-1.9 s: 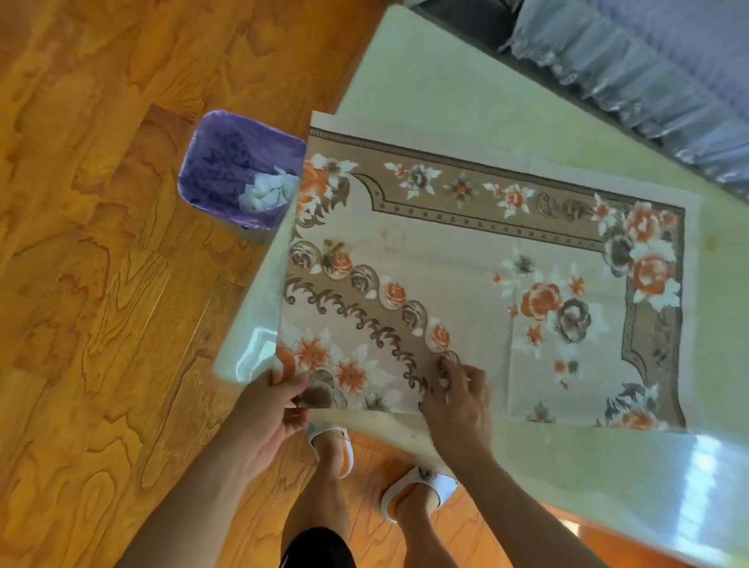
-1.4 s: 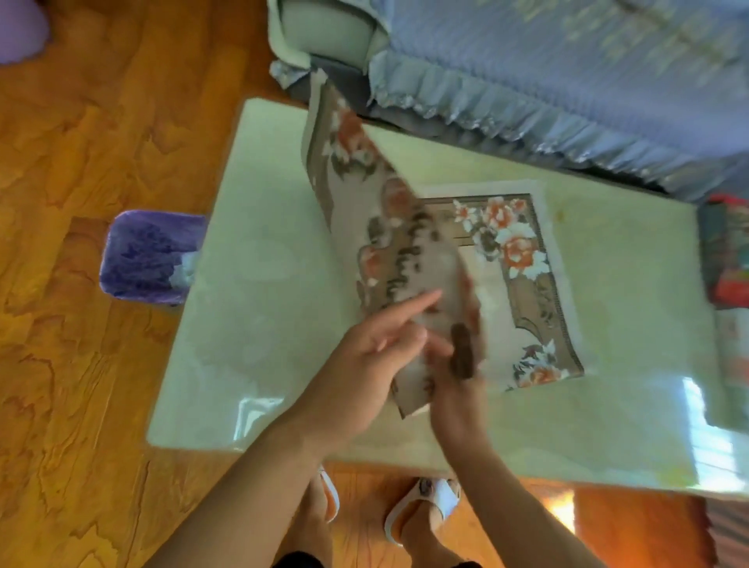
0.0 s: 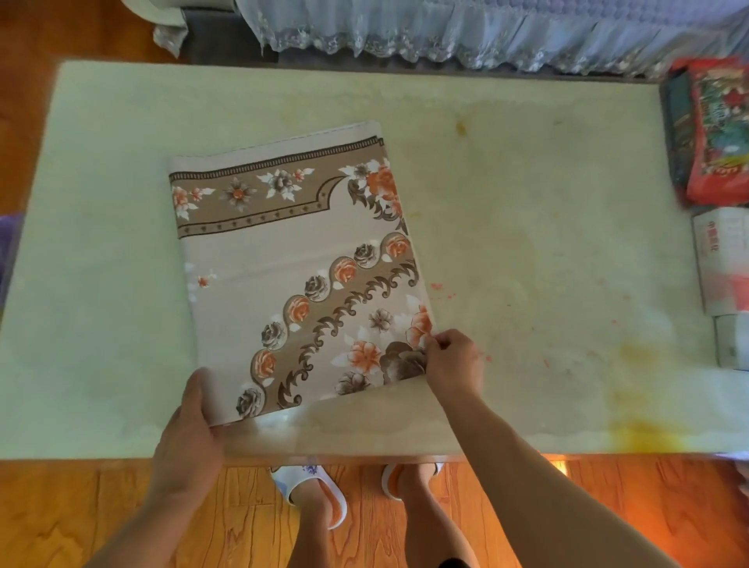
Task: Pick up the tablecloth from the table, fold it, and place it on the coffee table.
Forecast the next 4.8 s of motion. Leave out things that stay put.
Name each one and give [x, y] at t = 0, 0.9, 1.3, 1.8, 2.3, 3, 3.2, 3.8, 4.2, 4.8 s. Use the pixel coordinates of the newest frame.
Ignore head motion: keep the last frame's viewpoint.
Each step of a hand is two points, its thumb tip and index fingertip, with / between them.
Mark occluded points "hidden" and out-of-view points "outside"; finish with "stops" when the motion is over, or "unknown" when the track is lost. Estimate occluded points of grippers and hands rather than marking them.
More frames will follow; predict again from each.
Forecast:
beige floral tablecloth: [302, 269] [298, 275] [300, 274] [295, 272] [291, 265] [299, 264] [302, 267] [285, 258] [267, 272] [253, 271]
left hand: [220, 417]/[200, 370] [204, 451]/[228, 373] [200, 464]/[235, 380] [255, 391]/[242, 378] [275, 385]/[250, 342] [287, 383]/[256, 341] [288, 383]/[258, 342] [215, 456]/[212, 409] [211, 450]/[218, 409] [229, 365]/[214, 298]
right hand: [432, 338]/[430, 346] [437, 334]/[433, 341] [443, 345]/[432, 341] [444, 347]/[431, 336] [258, 352]/[257, 323] [400, 338]/[409, 300] [296, 363]/[283, 325] [222, 411]/[200, 379] [169, 251]/[169, 211] [158, 224]/[166, 184]

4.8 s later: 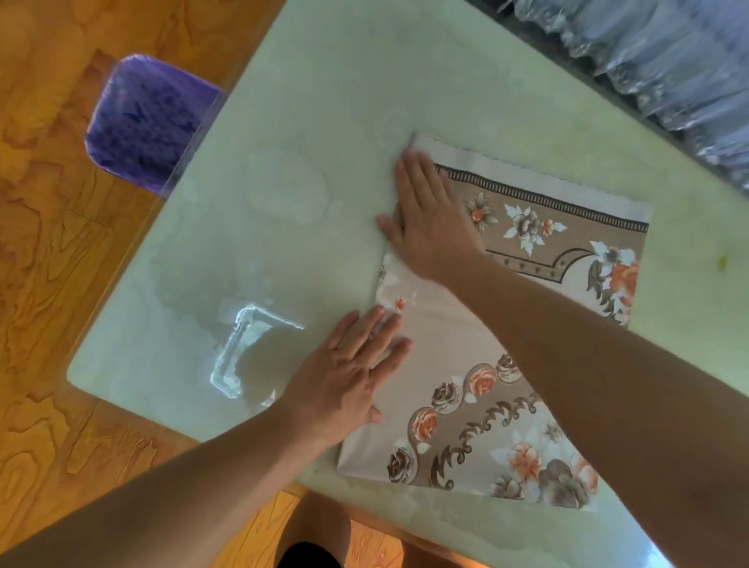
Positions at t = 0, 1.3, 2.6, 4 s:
beige floral tablecloth: [474, 334] [554, 363] [643, 358] [568, 301]
left hand: [388, 411]/[406, 331] [497, 471]/[516, 442] [662, 358]/[670, 288] [392, 287]/[420, 319]
right hand: [383, 213]/[406, 163] [544, 520]/[585, 458] [687, 473]/[666, 459] [505, 324]/[510, 319]

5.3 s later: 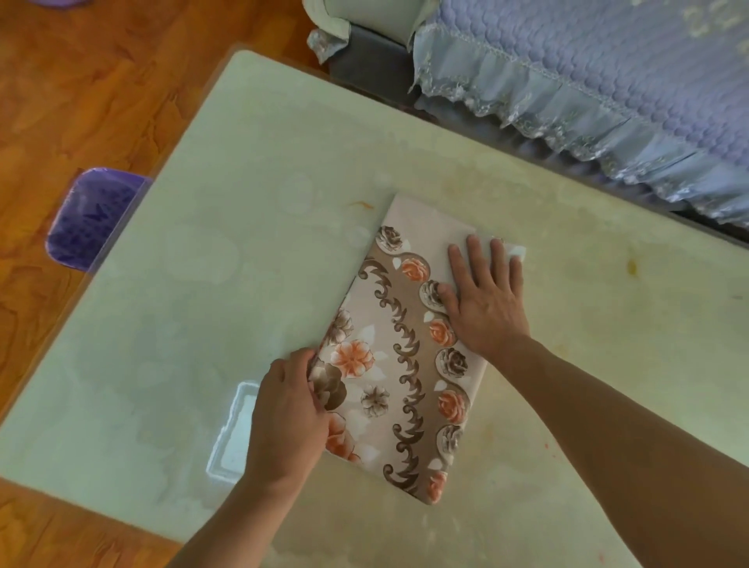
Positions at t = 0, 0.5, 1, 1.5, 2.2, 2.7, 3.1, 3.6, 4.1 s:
beige floral tablecloth: [412, 340] [417, 336] [416, 329] [416, 324] [408, 335] [463, 357] [437, 410] stops
left hand: [307, 389]/[314, 357] [383, 381]/[387, 329] [380, 379]/[385, 328] [382, 380]/[385, 329] [391, 489]/[394, 489] [406, 462]/[410, 465] [325, 449]/[303, 387] [301, 459]/[326, 410] [317, 450]/[346, 417]
right hand: [445, 281]/[459, 244] [444, 281]/[459, 243] [425, 373]/[444, 326] [425, 377]/[449, 334] [508, 243]/[535, 239] [585, 354]/[587, 355] [549, 494]/[558, 508] [545, 459]/[528, 422] [545, 457]/[528, 420]

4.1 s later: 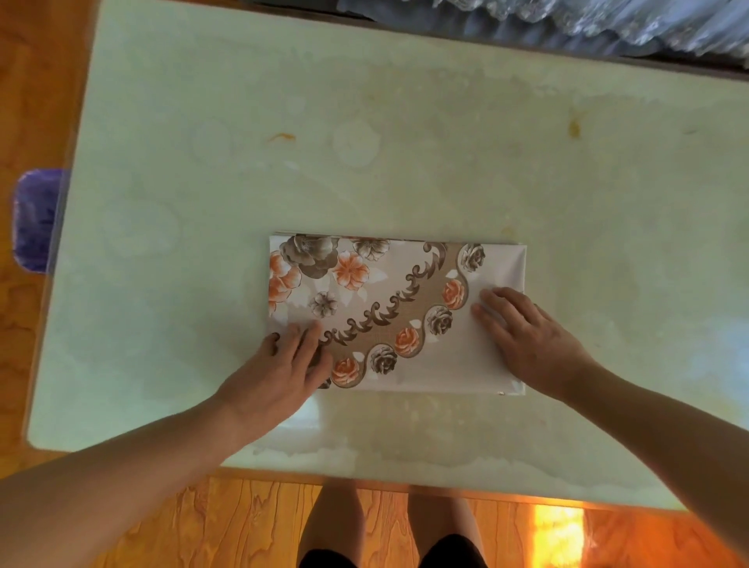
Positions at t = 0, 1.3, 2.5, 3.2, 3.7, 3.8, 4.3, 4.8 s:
beige floral tablecloth: [396, 316] [404, 286] [394, 274] [397, 276] [392, 274] [394, 276] [414, 318] outside
left hand: [294, 373]/[316, 342] [348, 263]/[319, 274] [363, 270]/[348, 225] [357, 272]/[343, 227] [342, 286]/[333, 238] [340, 288]/[332, 239] [419, 346]/[434, 352] outside
right hand: [502, 333]/[486, 305] [505, 299]/[530, 326] [524, 264]/[547, 247] [501, 254]/[533, 224] [474, 258]/[482, 230] [471, 259]/[486, 235] [486, 325]/[497, 338] outside

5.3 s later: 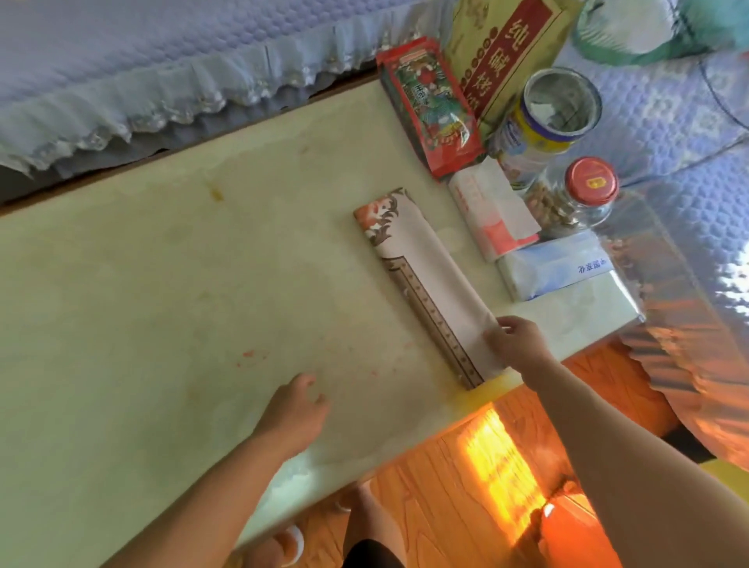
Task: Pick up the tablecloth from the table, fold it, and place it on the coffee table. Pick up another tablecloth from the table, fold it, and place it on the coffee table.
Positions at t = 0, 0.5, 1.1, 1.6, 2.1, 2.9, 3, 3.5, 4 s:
beige floral tablecloth: [435, 287] [433, 308] hidden hidden hidden hidden hidden hidden hidden
left hand: [322, 402]/[313, 381] [171, 516]/[179, 481] unknown
right hand: [488, 331]/[489, 326] [378, 399]/[385, 366] unknown

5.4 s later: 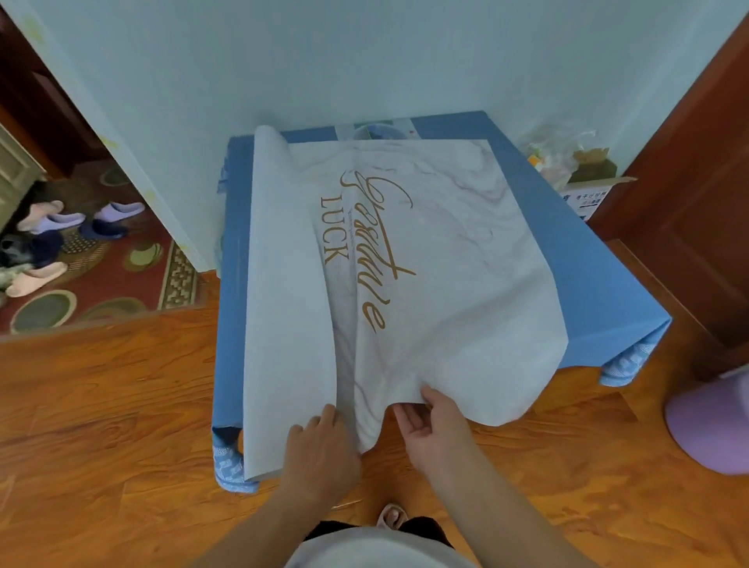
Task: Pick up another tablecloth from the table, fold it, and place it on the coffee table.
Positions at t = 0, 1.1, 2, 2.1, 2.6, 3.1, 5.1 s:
white marble-print tablecloth with gold lettering: [392, 275] [392, 298] [471, 470] [532, 513] hidden hidden hidden
left hand: [346, 468]/[340, 458] [246, 447]/[253, 445] outside outside unknown
right hand: [412, 386]/[413, 387] [540, 428]/[542, 424] unknown

